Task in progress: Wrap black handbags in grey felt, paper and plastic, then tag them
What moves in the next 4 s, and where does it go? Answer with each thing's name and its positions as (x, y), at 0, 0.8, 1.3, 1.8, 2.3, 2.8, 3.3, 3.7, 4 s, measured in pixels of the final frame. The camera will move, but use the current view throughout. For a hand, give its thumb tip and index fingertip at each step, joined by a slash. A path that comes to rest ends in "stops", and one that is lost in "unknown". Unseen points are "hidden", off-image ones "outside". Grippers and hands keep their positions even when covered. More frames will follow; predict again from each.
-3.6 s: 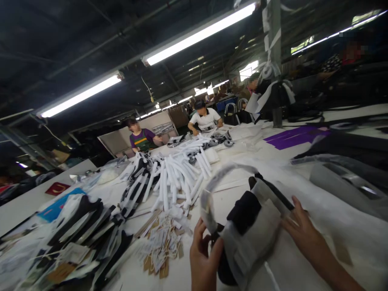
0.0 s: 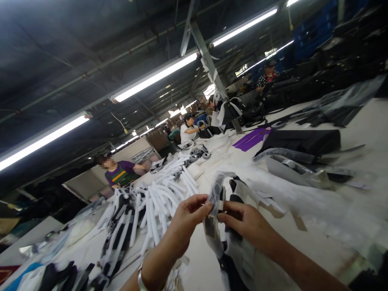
black handbag wrapped in grey felt: (230, 234) (234, 241) (204, 240) (200, 248) (200, 250) (202, 249) (204, 258) (200, 263) (200, 261)
brown cardboard strip: hidden hidden hidden hidden (255, 217) (219, 201) hidden hidden hidden
left hand: (213, 203)/(213, 200) (215, 205)/(218, 204) (185, 202)/(186, 198) (185, 218)/(188, 208) (186, 217)/(188, 209) (187, 215)/(189, 209) (192, 219)/(193, 211) (191, 222)/(194, 214) (192, 222)/(192, 211)
right hand: (217, 214)/(210, 208) (225, 209)/(221, 208) (265, 209)/(264, 208) (256, 211)/(259, 209) (259, 217)/(263, 215) (223, 208)/(228, 216) (197, 219)/(199, 218) (194, 221)/(189, 222) (191, 220)/(188, 220)

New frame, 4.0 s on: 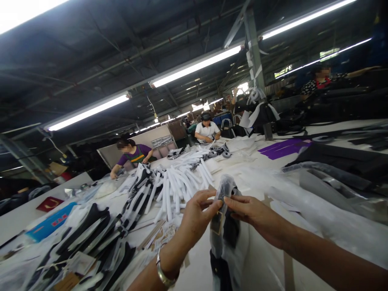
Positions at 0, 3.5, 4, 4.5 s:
black handbag wrapped in grey felt: (227, 236) hidden hidden (240, 219)
piece of clear tape: hidden hidden (380, 202) (316, 202)
right hand: (224, 200)/(216, 201) (361, 183)/(361, 186) (379, 201)/(379, 204) (313, 204)/(311, 210)

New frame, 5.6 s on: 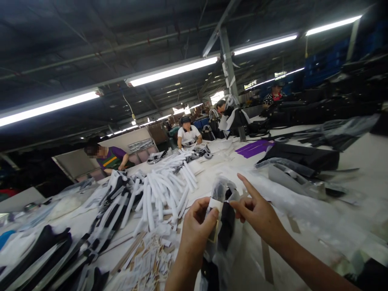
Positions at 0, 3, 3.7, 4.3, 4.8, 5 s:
brown hang tag with string: hidden hidden (155, 246) (217, 236) (241, 243) (241, 254)
left hand: (218, 207)/(216, 202) (147, 284)/(141, 288) (146, 236)/(149, 241) (218, 227)/(213, 224) (228, 238)/(226, 233) (224, 233)/(222, 227)

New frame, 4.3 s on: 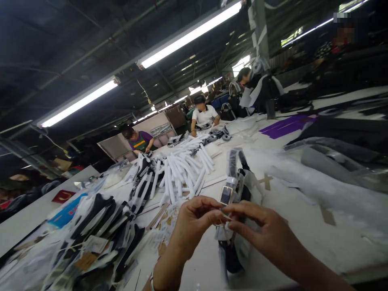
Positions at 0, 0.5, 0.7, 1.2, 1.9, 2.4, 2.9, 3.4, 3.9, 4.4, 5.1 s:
brown hang tag with string: (226, 220) (252, 231) (250, 240) (274, 248) (247, 228) (242, 238) (240, 241) (227, 227) (213, 225) (211, 232) (225, 260)
left hand: (226, 212)/(222, 208) (236, 225)/(235, 218) (232, 219)/(232, 213) (206, 201)/(208, 198) (211, 211)/(213, 216) (208, 219)/(213, 220) (212, 221)/(219, 219) (212, 226)/(220, 221) (212, 220)/(212, 213) (211, 232)/(209, 218) (227, 277)/(229, 273)
right hand: (228, 221)/(223, 211) (249, 230)/(241, 224) (249, 238)/(242, 237) (246, 222)/(247, 230) (235, 218)/(232, 214) (252, 249)/(242, 233) (252, 245)/(234, 231) (229, 225)/(226, 225) (219, 221)/(212, 217) (217, 231)/(210, 228) (231, 241)/(225, 241)

